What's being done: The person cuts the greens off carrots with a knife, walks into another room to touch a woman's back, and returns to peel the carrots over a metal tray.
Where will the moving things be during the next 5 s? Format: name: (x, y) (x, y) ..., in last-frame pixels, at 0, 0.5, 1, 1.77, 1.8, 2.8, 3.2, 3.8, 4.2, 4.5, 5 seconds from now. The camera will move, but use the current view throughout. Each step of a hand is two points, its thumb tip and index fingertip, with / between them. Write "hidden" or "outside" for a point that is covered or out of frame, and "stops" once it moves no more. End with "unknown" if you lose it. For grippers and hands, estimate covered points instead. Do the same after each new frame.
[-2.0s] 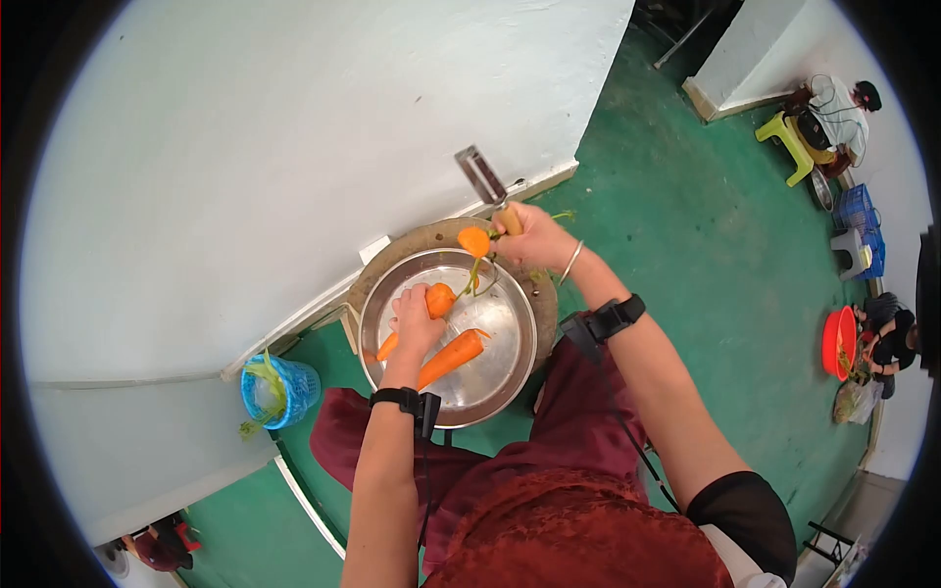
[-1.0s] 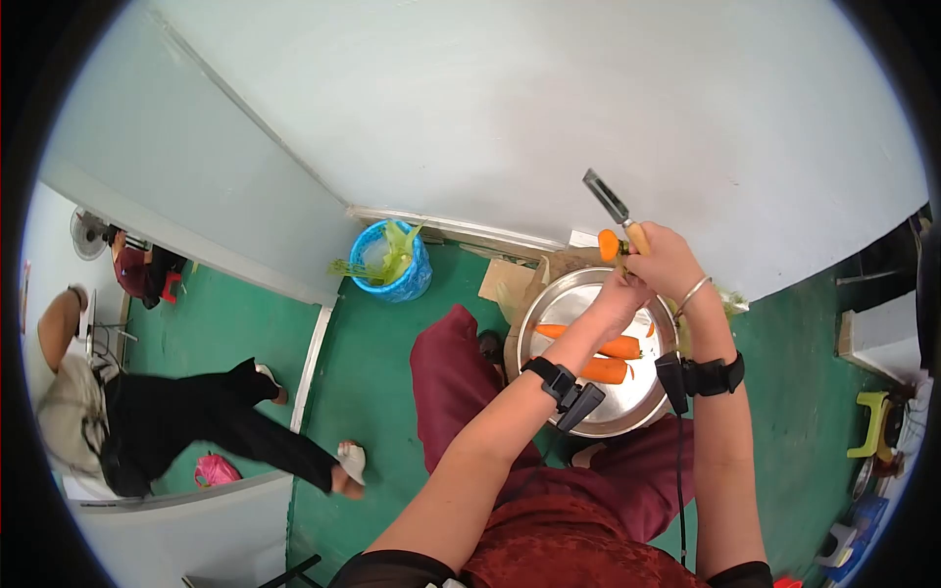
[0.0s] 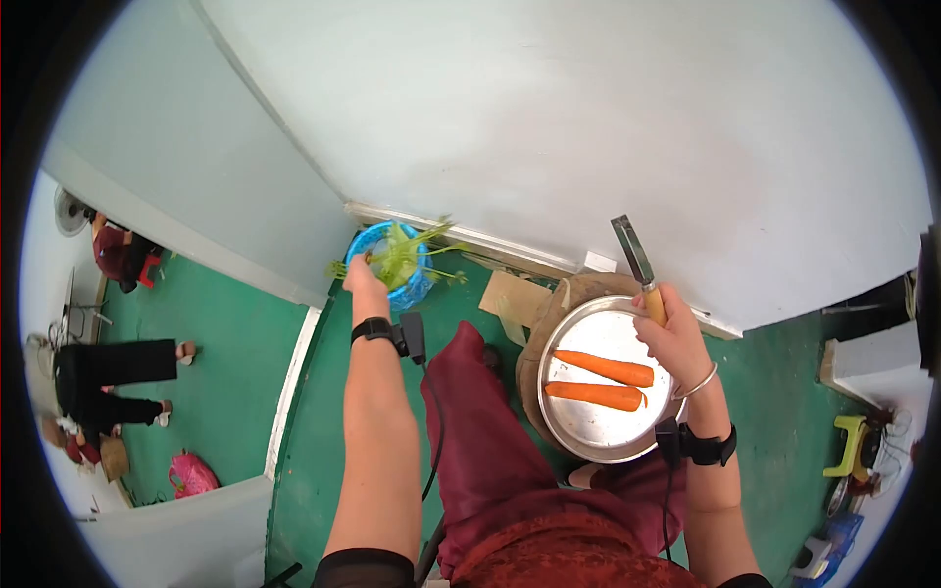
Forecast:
metal peeler knife with wooden handle: (640, 266) (730, 351) (723, 407) (635, 412) (631, 412) (618, 445) (633, 431) (618, 441) (617, 437) (637, 429) (621, 437)
thick trimmed carrot: (595, 394) (595, 394) (579, 387) (604, 408) stops
left hand: (362, 248)/(367, 252) (613, 348)/(607, 326) (617, 406)/(630, 388) (603, 416)/(594, 404) (599, 411)/(596, 406) (599, 412)/(614, 418) (597, 417)/(613, 427) (598, 414)/(611, 420) (600, 413)/(615, 418) (600, 415)/(615, 425) (596, 410)/(612, 417)
right hand: (638, 317)/(644, 311) (711, 371)/(711, 371) (711, 425)/(702, 432) (638, 433)/(642, 423) (633, 434)/(638, 425) (626, 461)/(630, 454) (638, 446)/(640, 445) (627, 457)/(630, 456) (621, 458)/(628, 449) (631, 455)/(636, 444) (627, 459)/(632, 452)

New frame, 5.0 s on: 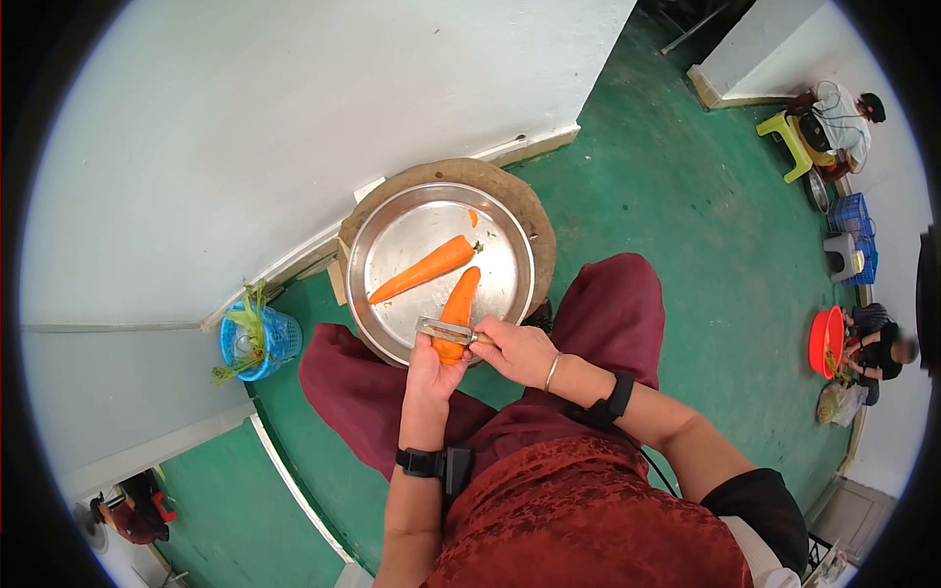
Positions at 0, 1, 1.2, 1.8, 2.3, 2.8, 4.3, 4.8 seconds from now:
metal peeler knife with wooden handle: (453, 332) (447, 333) (441, 325) (435, 320) (457, 298) (463, 272) (487, 210) (374, 348)
left hand: (428, 322)/(450, 315) (424, 321)/(441, 311) (424, 312)/(438, 302) (419, 309)/(435, 298) (430, 310)/(452, 302) (430, 312)/(449, 309) (454, 257)/(463, 271) (358, 249)/(366, 246)
right hand: (477, 348)/(485, 335) (464, 341)/(480, 333) (462, 333)/(478, 322) (456, 325)/(470, 319) (479, 305)/(494, 299) (479, 279)/(487, 282) (469, 217)/(487, 216) (401, 402)/(403, 368)

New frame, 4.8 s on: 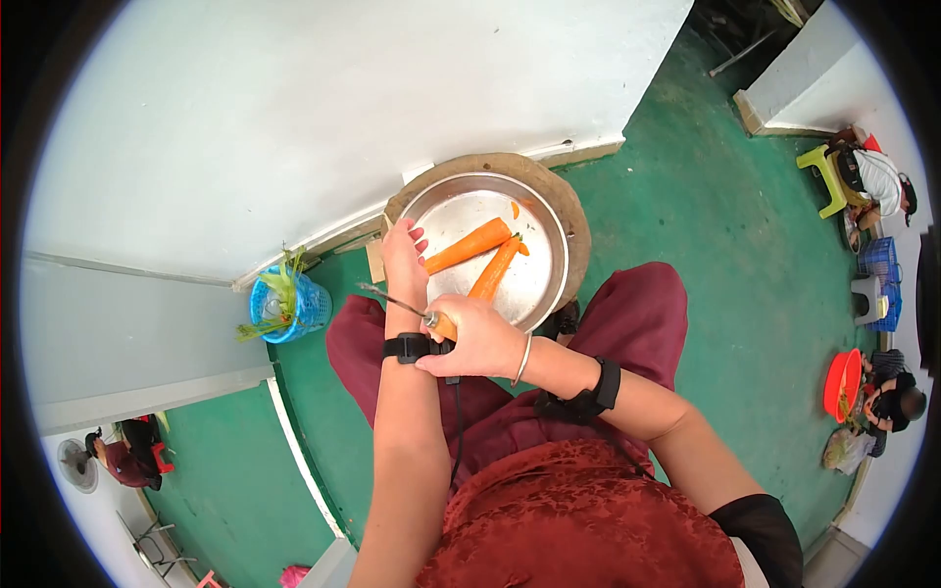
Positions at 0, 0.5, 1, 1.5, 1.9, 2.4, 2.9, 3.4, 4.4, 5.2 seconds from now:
metal peeler knife with wooden handle: (410, 307) (422, 298) (428, 296) (378, 294) (360, 315) (367, 289) (421, 295) (519, 229) (492, 285) (477, 287)
thick trimmed carrot: (494, 270) (494, 270) (494, 270) (494, 270) (494, 270) (494, 270) (494, 270) (494, 270) (503, 276) (484, 287)
left hand: (403, 222)/(411, 221) (408, 223)/(414, 223) (437, 235)/(435, 234) (457, 262)/(456, 251) (470, 273)/(468, 257) (466, 250)/(454, 239) (411, 222)/(418, 223) (476, 281)/(463, 281) (461, 282)/(485, 282) (451, 294)/(476, 294)
right hand: (427, 362)/(434, 331) (434, 356)/(441, 328) (437, 350)/(451, 328) (407, 346)/(416, 308) (428, 337)/(415, 323) (409, 319)/(409, 297) (432, 353)/(450, 323) (511, 259)/(530, 269) (514, 293)/(522, 287) (493, 288)/(510, 293)

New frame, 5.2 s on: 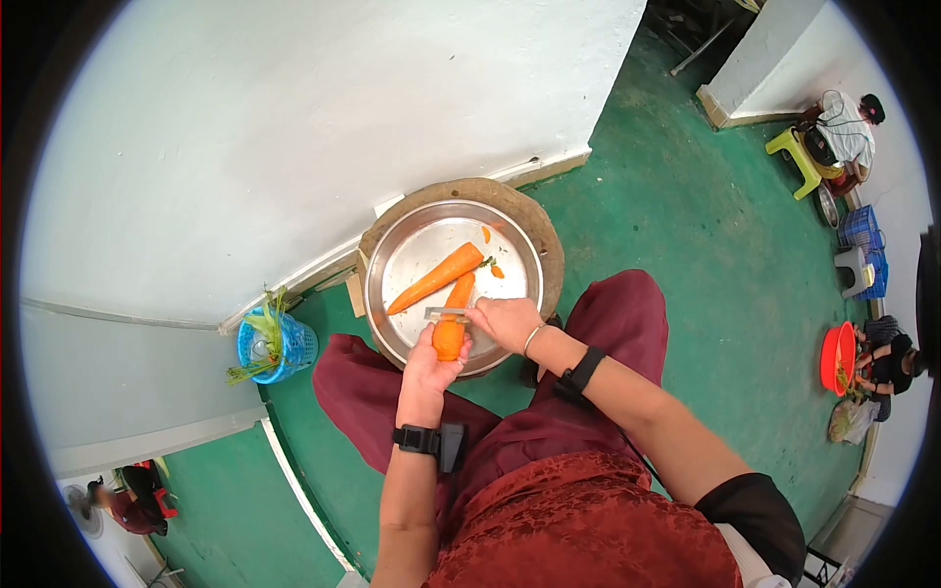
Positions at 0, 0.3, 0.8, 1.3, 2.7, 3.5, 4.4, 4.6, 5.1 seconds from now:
metal peeler knife with wooden handle: (454, 315) (458, 305) (464, 300) (457, 299) (438, 348) (449, 315) (442, 341) (446, 320) (466, 292)
thick trimmed carrot: (453, 318) (452, 318) (456, 321) (471, 325) (435, 322) (444, 330) (455, 329) (454, 333) (458, 350)
left hand: (430, 323)/(454, 321) (427, 325)/(453, 323) (445, 317)/(464, 321) (468, 351)/(453, 329) (402, 316)/(431, 312) (411, 324)/(442, 324) (412, 325)/(445, 328) (418, 327)/(447, 328) (421, 342)/(452, 345)
right hand: (469, 314)/(487, 317) (471, 305)/(490, 309) (476, 299)/(496, 305) (475, 298)/(494, 303) (460, 350)/(478, 343) (468, 328)/(486, 323) (465, 339)/(481, 334) (467, 322)/(481, 319) (480, 297)/(498, 300)

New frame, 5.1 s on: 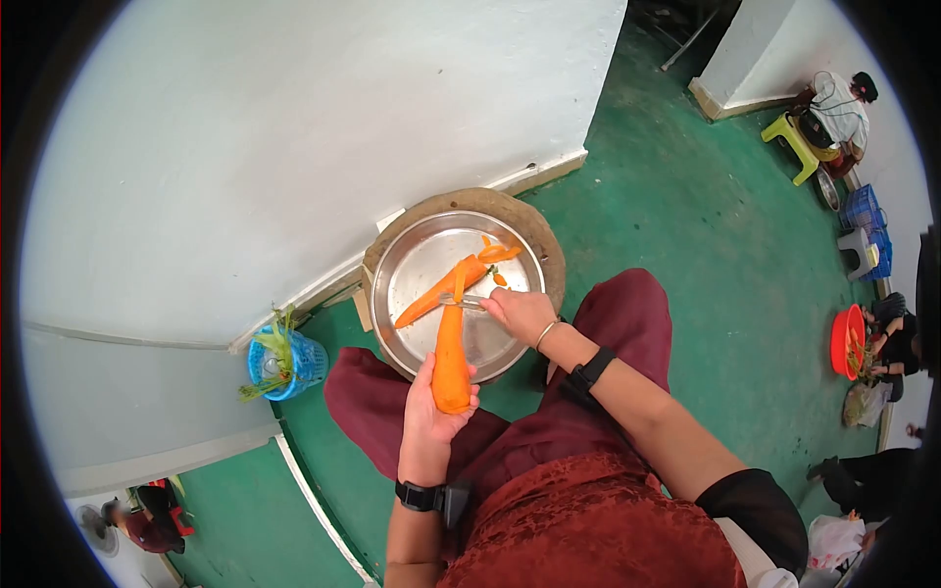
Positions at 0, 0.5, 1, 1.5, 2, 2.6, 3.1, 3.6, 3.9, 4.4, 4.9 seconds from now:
metal peeler knife with wooden handle: (469, 301) (493, 292) (452, 365) (448, 368) (468, 327) (446, 357) (456, 316) (446, 351) (449, 328) (462, 311) (498, 293)
thick trimmed carrot: (451, 359) (447, 358) (436, 334) (438, 338) (456, 347) (442, 335) (444, 344) (441, 336) (444, 341) (449, 354) (453, 365)
left hand: (426, 353)/(457, 354) (418, 360)/(451, 360) (410, 338)/(438, 334) (416, 343)/(440, 336) (433, 346)/(460, 343) (418, 337)/(445, 335) (422, 342)/(449, 338) (418, 340)/(446, 339) (419, 344)/(446, 340) (425, 352)/(454, 348) (425, 369)/(454, 367)
right hand: (482, 305)/(501, 308) (506, 293)/(516, 308) (477, 369)/(489, 360) (471, 375)/(489, 361) (487, 337)/(503, 332) (469, 363)/(484, 351) (473, 321)/(489, 318) (469, 356)/(482, 345) (471, 331)/(482, 324) (479, 316)/(495, 311) (510, 296)/(524, 303)

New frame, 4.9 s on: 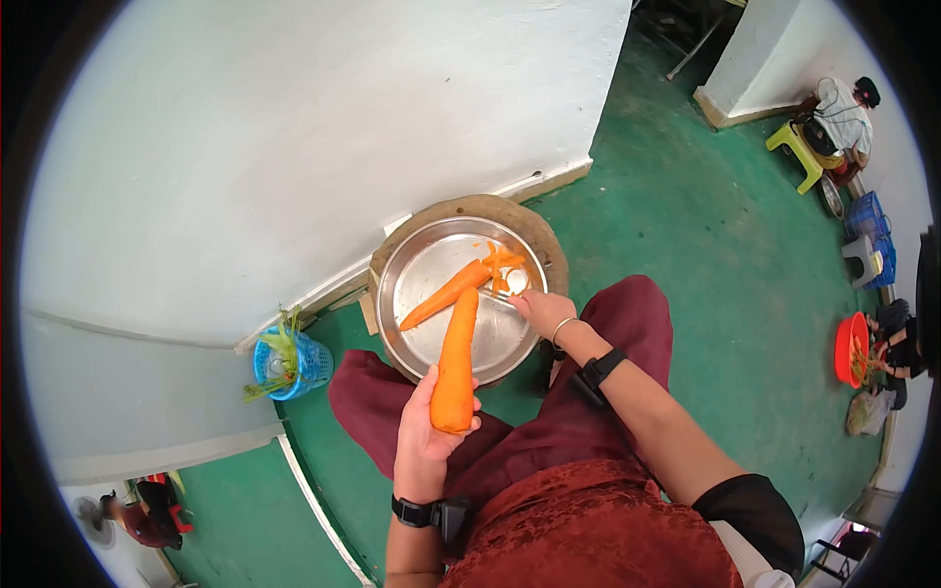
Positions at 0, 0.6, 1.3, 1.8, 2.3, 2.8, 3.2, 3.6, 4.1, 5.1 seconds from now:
metal peeler knife with wooden handle: (501, 297) (470, 316) (449, 369) (449, 365) (465, 322) (448, 363) (454, 336) (453, 350) (460, 328) (496, 289)
thick trimmed carrot: (456, 365) (444, 343) (442, 330) (441, 335) (447, 337) (446, 337) (446, 344) (453, 339) (456, 352) (463, 359)
left hand: (428, 367)/(456, 366) (414, 347)/(448, 343) (417, 332)/(446, 328) (414, 337)/(442, 333) (423, 337)/(454, 335) (420, 341)/(453, 340) (424, 345)/(452, 344) (432, 344)/(460, 343) (433, 348)/(461, 346) (442, 359)/(471, 359)
right hand: (513, 300)/(527, 308) (495, 326)/(500, 320) (476, 379)/(486, 357) (475, 370)/(487, 350) (488, 333)/(498, 322) (472, 370)/(481, 349) (476, 344)/(486, 330) (478, 355)/(486, 341) (479, 334)/(487, 320) (508, 296)/(522, 294)

